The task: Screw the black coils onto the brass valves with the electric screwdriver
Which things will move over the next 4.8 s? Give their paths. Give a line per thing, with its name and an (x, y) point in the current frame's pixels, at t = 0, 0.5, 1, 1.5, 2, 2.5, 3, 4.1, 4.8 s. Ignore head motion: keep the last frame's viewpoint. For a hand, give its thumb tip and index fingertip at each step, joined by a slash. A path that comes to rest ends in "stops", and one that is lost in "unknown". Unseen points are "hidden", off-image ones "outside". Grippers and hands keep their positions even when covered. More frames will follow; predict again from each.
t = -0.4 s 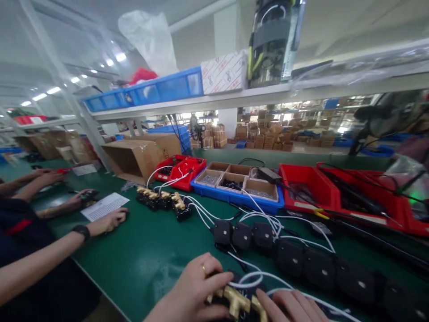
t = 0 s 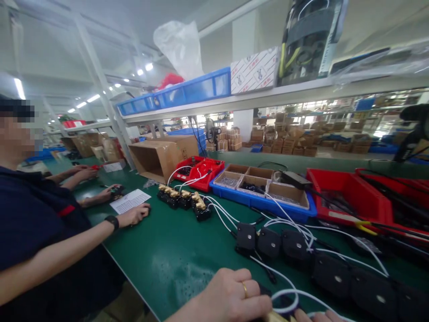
brass valve with black housing: (258, 309) (249, 306) (231, 302) (251, 305) (230, 286) (230, 286) (230, 286) (230, 286) hidden
brass valve with black housing: (272, 315) (269, 312) (262, 307) outside (275, 311) (256, 295) stops
brass valve with black housing: hidden hidden (292, 312) outside outside outside (285, 305) stops
brass valve with black housing: outside outside outside outside outside outside (312, 315) stops
left hand: (273, 321)/(262, 311) outside/(260, 321) (270, 295)/(259, 292) outside/(268, 280) (266, 320)/(307, 306) outside/(336, 321) outside outside outside

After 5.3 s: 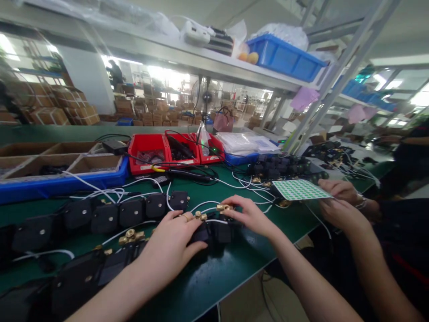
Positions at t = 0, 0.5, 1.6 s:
brass valve with black housing: (222, 227) (220, 229) (214, 234)
left hand: (202, 243)/(204, 230) (195, 230)/(200, 214) outside
right hand: (220, 212)/(219, 211) (225, 209)/(221, 204) (205, 246)/(201, 216)

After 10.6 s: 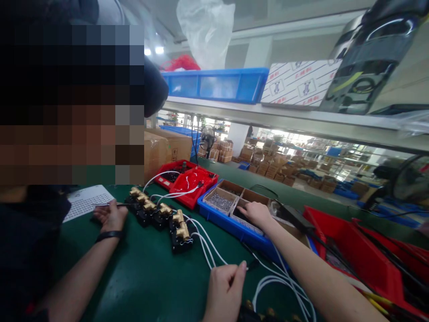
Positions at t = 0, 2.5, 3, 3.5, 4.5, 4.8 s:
small black plastic parts: (241, 211) hidden hidden hidden outside outside

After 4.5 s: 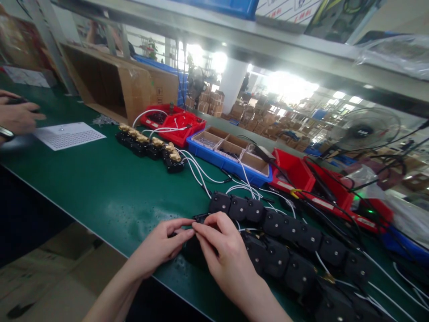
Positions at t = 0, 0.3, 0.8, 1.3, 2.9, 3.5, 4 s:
brass valve with black housing: (193, 245) (193, 247) (191, 246) (190, 247) (204, 239) stops
small black plastic parts: (195, 228) (196, 230) (198, 232) (199, 233) (241, 244) (223, 236) (222, 235)
left hand: (197, 228)/(195, 224) (197, 229)/(196, 227) (200, 233)/(195, 229) (199, 235)/(194, 233) (218, 216)/(211, 214) (219, 242)/(214, 229) (217, 239)/(214, 231)
right hand: (201, 233)/(191, 228) (200, 235)/(193, 229) (200, 236)/(197, 240) (200, 238)/(195, 237) (247, 251)/(240, 251) (224, 242)/(221, 239) (225, 241)/(223, 241)

